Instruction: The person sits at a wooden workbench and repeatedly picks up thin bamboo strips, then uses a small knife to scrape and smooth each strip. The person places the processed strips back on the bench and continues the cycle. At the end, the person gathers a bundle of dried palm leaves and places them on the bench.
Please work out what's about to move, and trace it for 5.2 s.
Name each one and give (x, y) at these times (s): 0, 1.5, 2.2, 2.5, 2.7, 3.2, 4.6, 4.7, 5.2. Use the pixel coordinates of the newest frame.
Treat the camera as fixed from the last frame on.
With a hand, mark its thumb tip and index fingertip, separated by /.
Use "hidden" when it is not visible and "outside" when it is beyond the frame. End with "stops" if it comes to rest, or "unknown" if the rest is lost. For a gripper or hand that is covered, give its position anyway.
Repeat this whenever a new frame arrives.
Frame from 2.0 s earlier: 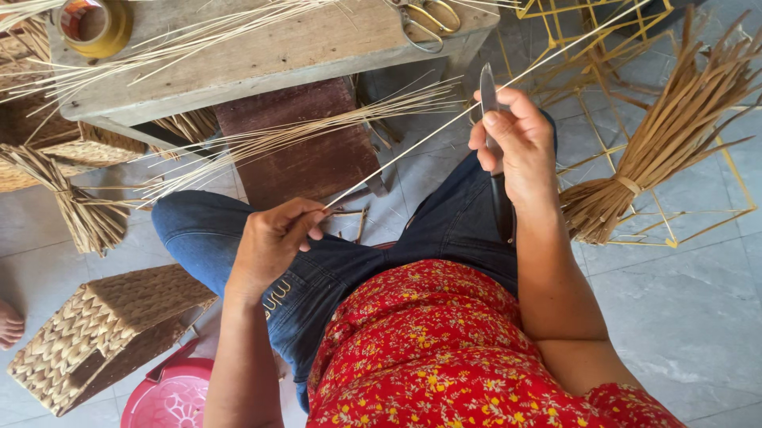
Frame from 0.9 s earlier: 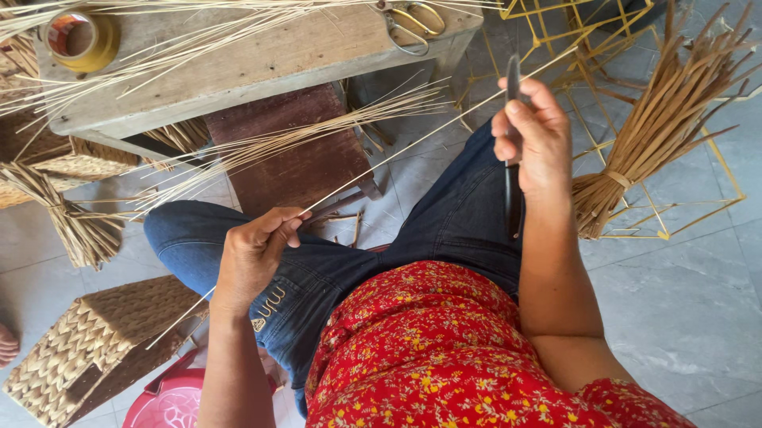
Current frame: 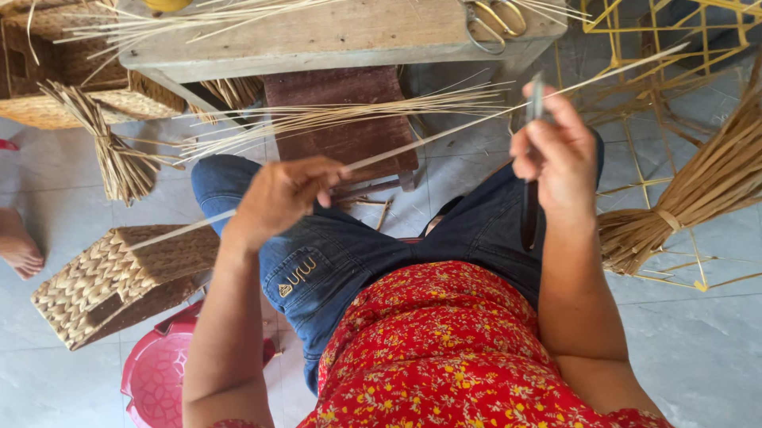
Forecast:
small knife with dark handle: (532, 160) (463, 175) (456, 173) (456, 175) (456, 177) (466, 169) (617, 116) (622, 110) (477, 149)
thin bamboo strip: hidden hidden hidden hidden hidden (298, 19) (395, 128) (386, 109) (459, 102)
left hand: (328, 177)/(342, 170) outside outside outside outside outside/(331, 2) (354, 147)/(357, 148) (348, 136)/(353, 136) (393, 140)/(399, 136)
right hand: (535, 122)/(531, 89) (454, 139)/(441, 130) (445, 138)/(431, 132) (443, 139)/(430, 133) (444, 141)/(431, 135) (454, 128)/(441, 119) (646, 64)/(650, 40) (646, 62)/(668, 20) (462, 126)/(455, 99)

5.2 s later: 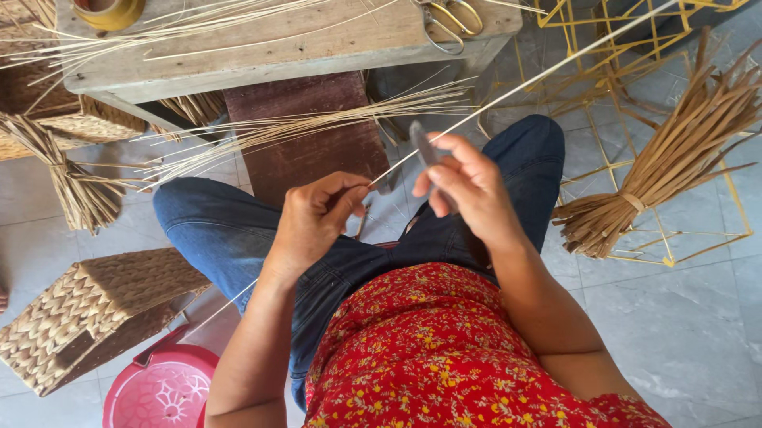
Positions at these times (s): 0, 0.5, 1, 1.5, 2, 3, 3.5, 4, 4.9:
small knife with dark handle: (448, 190) (559, 152) (462, 185) (431, 196) (455, 178) (450, 180) (459, 174) (443, 185) (465, 166)
thin bamboo strip: (426, 146) (391, 150) (444, 136) (455, 129) (423, 127) (440, 133) (440, 137) (436, 141) (428, 146)
left hand: (365, 189)/(370, 183) (341, 191)/(347, 190) (369, 191)/(374, 190) (392, 175)/(396, 171) (373, 172)/(373, 167) (392, 180)/(401, 165) (375, 190)/(381, 189) (384, 184)/(395, 177) (367, 195)/(376, 193)
right hand: (432, 170)/(423, 142) (567, 118)/(579, 72) (449, 159)/(437, 139) (421, 186)/(410, 146) (441, 165)/(458, 98) (438, 165)/(429, 127) (447, 155)/(436, 135) (434, 173)/(419, 144) (455, 144)/(444, 109)

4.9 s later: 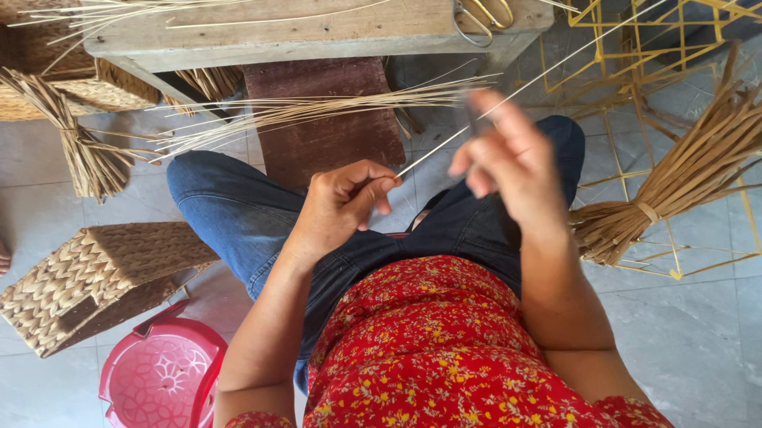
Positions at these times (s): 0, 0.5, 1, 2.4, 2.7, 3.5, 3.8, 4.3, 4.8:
small knife with dark handle: (488, 160) (436, 187) (494, 162) (459, 178) (494, 164) (508, 157) (477, 168) (525, 146) (526, 155)
thin bamboo strip: (452, 138) (456, 127) (461, 120) (436, 138) (434, 140) (380, 166) (380, 174) (391, 168) (305, 163)
left hand: (387, 183)/(396, 183) (386, 174)/(385, 157) (365, 174)/(363, 160) (365, 193)/(378, 192) (320, 201)/(330, 198) (326, 194)/(337, 195) (370, 185)/(379, 183) (338, 198)/(349, 200) (299, 168)/(309, 158)
right hand: (480, 138)/(472, 102) (426, 173)/(416, 141) (485, 127)/(480, 98) (448, 151)/(437, 131) (487, 128)/(479, 108) (505, 118)/(499, 98) (468, 134)/(459, 114) (530, 108)/(527, 82) (532, 114)/(536, 80)

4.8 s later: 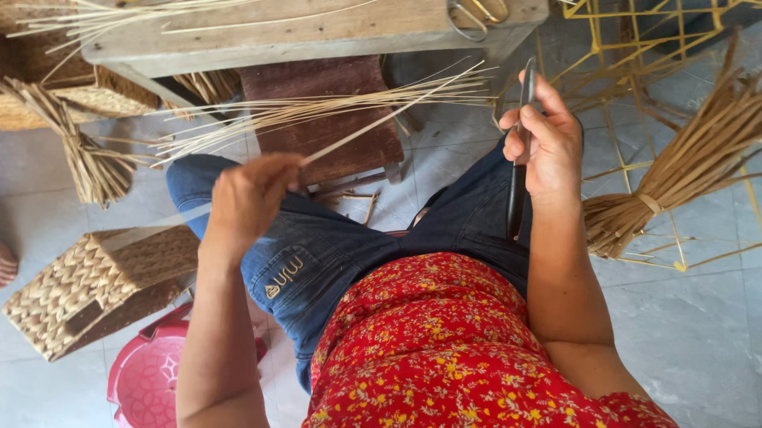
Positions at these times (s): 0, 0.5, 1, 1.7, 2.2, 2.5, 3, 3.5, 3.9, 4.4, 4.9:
small knife with dark handle: (522, 149) (489, 167) (469, 173) (463, 170) (464, 168) (464, 170) (458, 163) (433, 142) (435, 155) (493, 135) (535, 121)
thin bamboo strip: (298, 164) (306, 86) hidden hidden hidden hidden hidden hidden hidden hidden hidden
thin bamboo strip: (283, 19) (283, 19) (283, 19) (290, 13) (297, 6) (289, 38) (311, 95) (366, 121) (411, 110) (421, 123) (401, 144)
left hand: (292, 169)/(301, 159) (324, 80)/(332, 81) (321, 35)/(322, 29) outside (294, 5)/outside (285, 20)/(284, 19) (277, 106)/(283, 103) (305, 164)/(312, 165) (335, 171)/(345, 162) (341, 182)/(349, 179) (327, 192)/(335, 189)
right hand: (526, 107)/(530, 72) (491, 127)/(487, 113) (468, 136)/(470, 117) (457, 135)/(452, 126) (460, 131)/(453, 124) (460, 131)/(458, 119) (450, 127)/(445, 101) (420, 112)/(409, 73) (418, 131)/(412, 102) (485, 98)/(480, 71) (536, 81)/(532, 55)

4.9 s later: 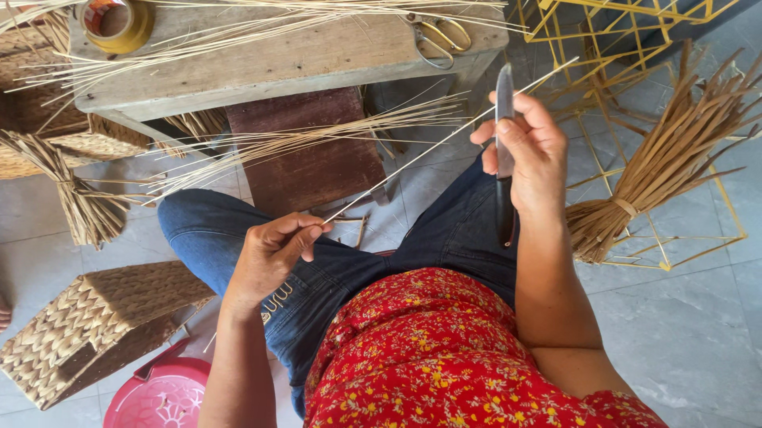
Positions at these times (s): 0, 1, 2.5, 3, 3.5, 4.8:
small knife with dark handle: (505, 155) (445, 209) (487, 182) (615, 154) (469, 188) (459, 192)
thin bamboo strip: (387, 180) (358, 161) (353, 183) (354, 177) (416, 178) (344, 149)
left hand: (319, 231)/(327, 227) (325, 199)/(336, 196) (318, 212)/(327, 209) (312, 215)/(320, 214) (354, 220)/(363, 221) (306, 191)/(317, 191)
right hand: (501, 120)/(495, 97) (438, 200)/(424, 141) (473, 157)/(466, 118) (650, 110)/(686, 77) (457, 169)/(450, 130) (466, 160)/(443, 132)

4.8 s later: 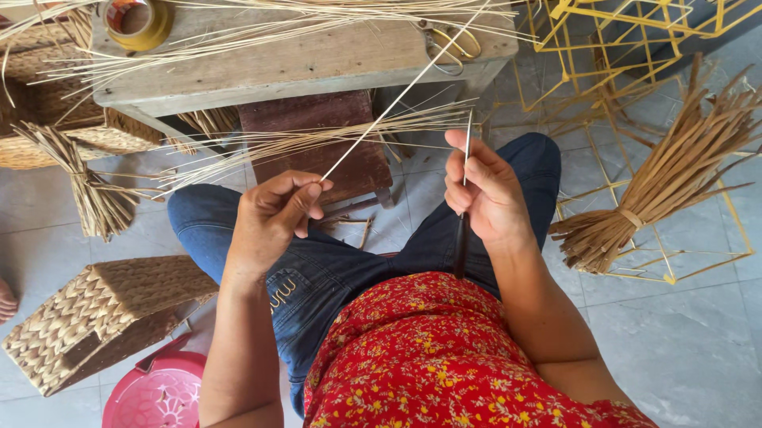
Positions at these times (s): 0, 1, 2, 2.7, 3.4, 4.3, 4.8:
small knife with dark handle: (464, 193) (442, 196) (520, 164) (409, 213) (424, 188) (444, 186) (442, 188)
thin bamboo strip: (355, 145) (354, 154) (307, 145) (283, 116) (387, 134) (394, 172) (393, 172)
left hand: (316, 185)/(326, 185) (321, 190)/(331, 190) (293, 161)/(298, 168) (236, 106)/(238, 93) (348, 155)/(348, 141) (352, 205)/(360, 201) (362, 202)/(370, 194)
right hand: (473, 161)/(452, 134) (430, 177)/(444, 116) (535, 117)/(545, 90) (391, 194)/(379, 144) (409, 158)/(401, 124) (427, 162)/(424, 136) (426, 164)/(424, 143)

